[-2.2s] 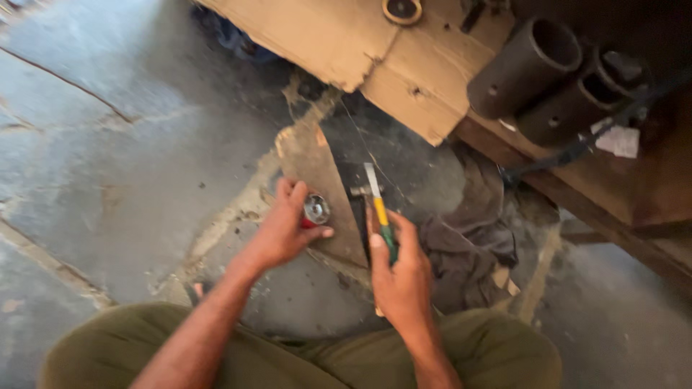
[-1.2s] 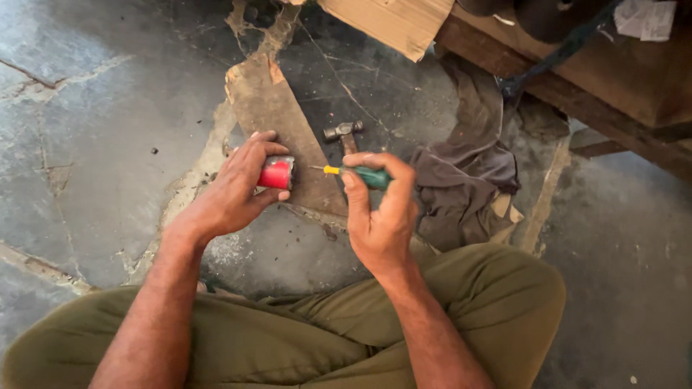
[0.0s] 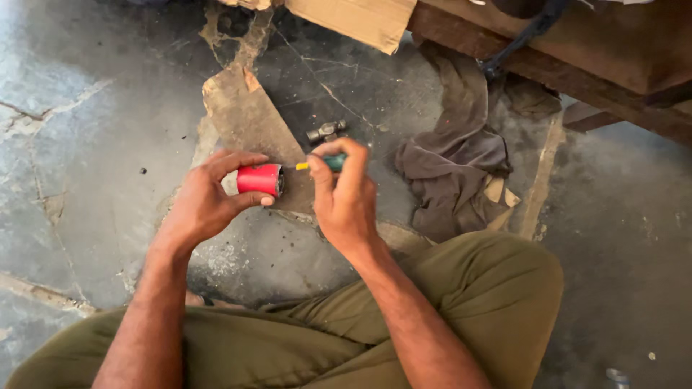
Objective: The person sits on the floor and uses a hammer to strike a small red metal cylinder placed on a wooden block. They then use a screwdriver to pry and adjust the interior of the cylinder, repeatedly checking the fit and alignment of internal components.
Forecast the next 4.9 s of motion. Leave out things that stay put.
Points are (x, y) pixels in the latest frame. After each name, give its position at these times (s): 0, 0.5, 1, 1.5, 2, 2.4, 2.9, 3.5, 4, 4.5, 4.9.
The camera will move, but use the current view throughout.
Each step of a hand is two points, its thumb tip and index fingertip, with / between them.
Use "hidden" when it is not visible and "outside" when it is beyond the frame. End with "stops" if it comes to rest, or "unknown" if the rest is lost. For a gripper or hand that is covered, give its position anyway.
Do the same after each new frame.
small red metal cylinder: (259, 179) (259, 173) (264, 179) (244, 168) (207, 184) (218, 181) (225, 180) (226, 179) (233, 180) (226, 184) (177, 185)
green and yellow screwdriver: (315, 164) (309, 166) (315, 164) (331, 147) (308, 189) (299, 188) (306, 184) (304, 183) (310, 190) (326, 164) (311, 166)
left hand: (273, 198)/(264, 153) (270, 197)/(263, 157) (275, 202)/(263, 158) (283, 183)/(260, 141) (278, 193)/(265, 147) (292, 187)/(262, 149) (288, 187)/(264, 147) (287, 182)/(263, 146) (289, 186)/(272, 154) (296, 187)/(251, 127) (295, 181)/(276, 137)
right hand: (318, 156)/(335, 142) (319, 160)/(335, 147) (315, 157)/(331, 148) (350, 158)/(369, 139) (321, 194)/(322, 175) (305, 208)/(308, 182) (306, 197)/(309, 175) (302, 196)/(305, 174) (307, 198)/(311, 178) (345, 164)/(355, 144) (331, 170)/(334, 155)

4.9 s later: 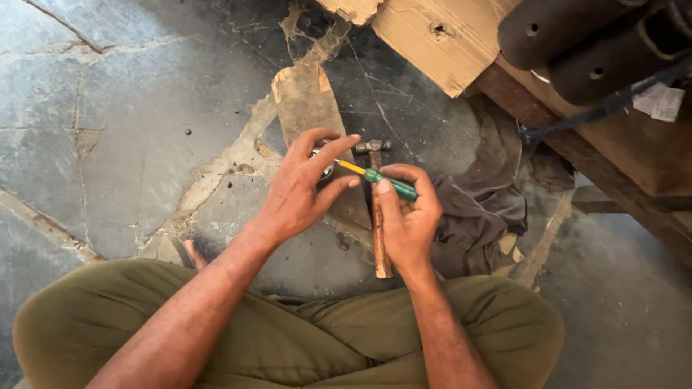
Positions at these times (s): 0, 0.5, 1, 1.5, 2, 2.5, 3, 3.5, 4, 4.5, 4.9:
small red metal cylinder: (322, 166) (322, 166) (322, 166) (309, 162) (325, 166) (324, 159) (332, 166) (328, 165) (331, 170) (339, 166) (328, 171)
green and yellow screwdriver: (365, 173) (321, 119) (379, 201) (375, 180) (329, 190) (330, 199) (348, 187) (365, 185) (346, 186) (349, 185) (341, 188)
left hand: (351, 183)/(350, 139) (319, 140)/(323, 132) (351, 190)/(362, 178) (321, 194)/(305, 134) (328, 184)/(320, 152) (330, 174)/(306, 143) (321, 174)/(313, 149) (320, 178)/(306, 144) (329, 188)/(315, 149) (331, 182)/(319, 150) (318, 187)/(313, 161)
right hand: (385, 181)/(390, 169) (347, 192)/(378, 151) (420, 191)/(416, 167) (389, 199)/(380, 168) (336, 212)/(333, 185) (334, 207)/(334, 196) (366, 184)/(350, 200) (365, 199)/(370, 174) (349, 205)/(351, 178) (348, 203)/(352, 177) (347, 212)/(347, 183)

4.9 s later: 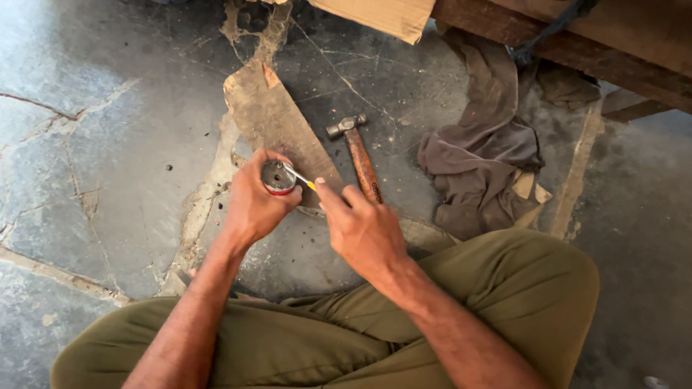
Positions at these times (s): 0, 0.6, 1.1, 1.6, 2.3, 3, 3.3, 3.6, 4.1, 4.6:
small red metal cylinder: (278, 178) (274, 174) (265, 176) (265, 176) (270, 177) (291, 194) (302, 209) (308, 209) (306, 195) (306, 185)
green and yellow screwdriver: (314, 187) (316, 191) (313, 189) (310, 193) (385, 138) (361, 156) (361, 166) (369, 177) (370, 204) (365, 206)
left hand: (299, 191)/(287, 167) (294, 187)/(282, 165) (291, 193)/(284, 169) (292, 194)/(286, 171) (291, 194)/(284, 170) (309, 208)/(292, 178) (325, 225)/(298, 183) (330, 220)/(307, 169) (308, 180)/(303, 165) (317, 180)/(301, 153)
right hand: (328, 209)/(318, 180) (317, 194)/(307, 173) (323, 196)/(310, 186) (315, 204)/(318, 191) (401, 141)/(368, 148) (354, 176)/(360, 163) (360, 188)/(368, 170) (373, 190)/(374, 163) (393, 201)/(407, 168) (368, 153)/(388, 116)

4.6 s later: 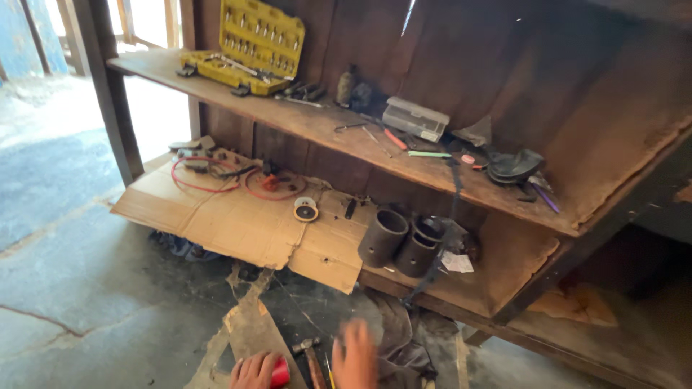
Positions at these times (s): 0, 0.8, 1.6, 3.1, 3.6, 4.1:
thin metal rod: (376, 142) (376, 142) hidden hidden (306, 357) hidden
left hand: (287, 369)/(278, 346) (298, 383)/(280, 346) (298, 382)/(282, 352) (298, 387)/(287, 351) outside/(284, 361) (302, 383)/(293, 355)
right hand: (333, 338)/(345, 314) (394, 160)/(412, 155) (381, 141)/(382, 131) (398, 139)/(397, 138) (324, 345)/(318, 330) (316, 349)/(322, 333)

